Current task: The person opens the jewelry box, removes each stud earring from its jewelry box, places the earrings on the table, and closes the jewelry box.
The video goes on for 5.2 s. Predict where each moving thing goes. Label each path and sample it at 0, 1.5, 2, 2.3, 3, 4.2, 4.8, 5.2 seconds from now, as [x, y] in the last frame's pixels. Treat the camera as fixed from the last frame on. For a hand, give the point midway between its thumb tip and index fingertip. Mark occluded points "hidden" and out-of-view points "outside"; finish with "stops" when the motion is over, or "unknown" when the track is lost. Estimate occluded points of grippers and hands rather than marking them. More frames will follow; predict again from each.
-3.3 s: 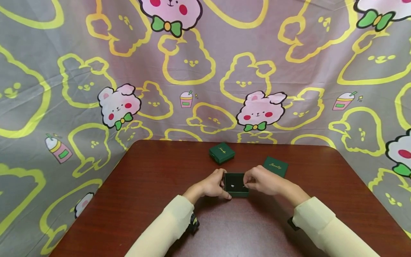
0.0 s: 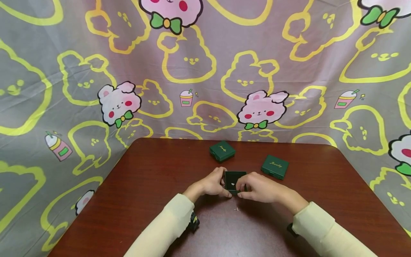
right hand: [238, 195] [233, 185] [232, 186] [233, 187] [233, 188] [233, 185] stops

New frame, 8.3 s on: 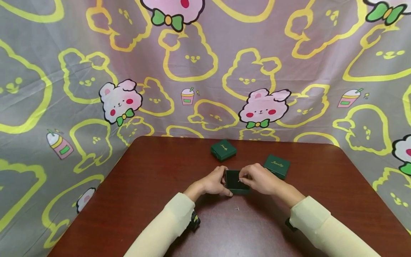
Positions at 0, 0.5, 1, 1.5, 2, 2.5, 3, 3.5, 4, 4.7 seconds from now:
small silver stud earring: [240, 180] [240, 179] [241, 179] [239, 183] [240, 188] [242, 200] [243, 207] stops
right hand: [239, 182] [239, 180] [240, 181] [240, 184] [240, 189] [243, 201] [244, 209] [243, 208] [246, 193] [253, 177]

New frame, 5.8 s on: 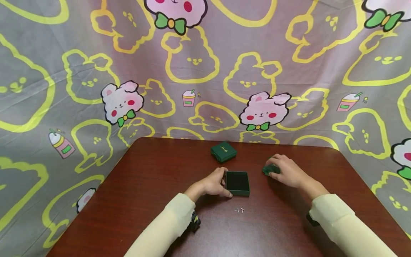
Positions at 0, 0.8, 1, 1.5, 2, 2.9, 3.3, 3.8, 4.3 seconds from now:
green jewelry box lid: [272, 168] [273, 166] [274, 166] [274, 167] [272, 166] [264, 168] [259, 167] [250, 173] [241, 177]
right hand: [268, 171] [272, 169] [272, 169] [272, 171] [272, 170] [263, 170] [258, 170] [249, 175] [240, 180]

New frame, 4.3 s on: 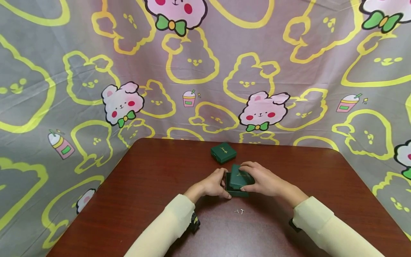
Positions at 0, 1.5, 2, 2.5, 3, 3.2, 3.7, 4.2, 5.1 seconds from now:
green jewelry box base: [236, 190] [236, 193] [236, 193] [236, 195] [236, 195] [236, 195] [236, 194] [239, 186] [252, 154]
green jewelry box lid: [241, 177] [236, 182] [236, 183] [236, 184] [237, 183] [237, 183] [237, 183] [241, 174] [255, 146]
left hand: [230, 187] [230, 186] [229, 186] [229, 187] [229, 186] [230, 185] [231, 167] [225, 153] [223, 150]
right hand: [240, 180] [234, 186] [234, 186] [235, 186] [237, 185] [238, 185] [238, 185] [241, 177] [257, 149]

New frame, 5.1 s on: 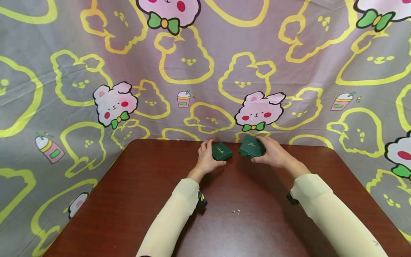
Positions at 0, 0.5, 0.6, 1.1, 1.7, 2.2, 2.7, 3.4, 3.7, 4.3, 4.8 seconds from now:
green jewelry box base: [249, 155] [260, 152] [261, 153] [266, 154] [267, 157] [265, 157] [274, 157] stops
green jewelry box lid: [251, 146] [262, 145] [264, 146] [268, 148] [270, 151] [268, 151] [273, 151] stops
green jewelry box with gold lettering: [221, 152] [221, 152] [221, 152] [221, 152] [222, 152] [221, 152] [221, 152] [220, 153] [221, 154] [229, 160] [234, 167]
left hand: [219, 150] [218, 150] [218, 150] [219, 151] [218, 151] [217, 151] [216, 153] [215, 153] [216, 155] [225, 161] [230, 167]
right hand: [253, 149] [265, 149] [267, 150] [272, 151] [273, 152] [264, 153] [251, 159] [242, 163] [241, 162] [238, 162] [235, 165]

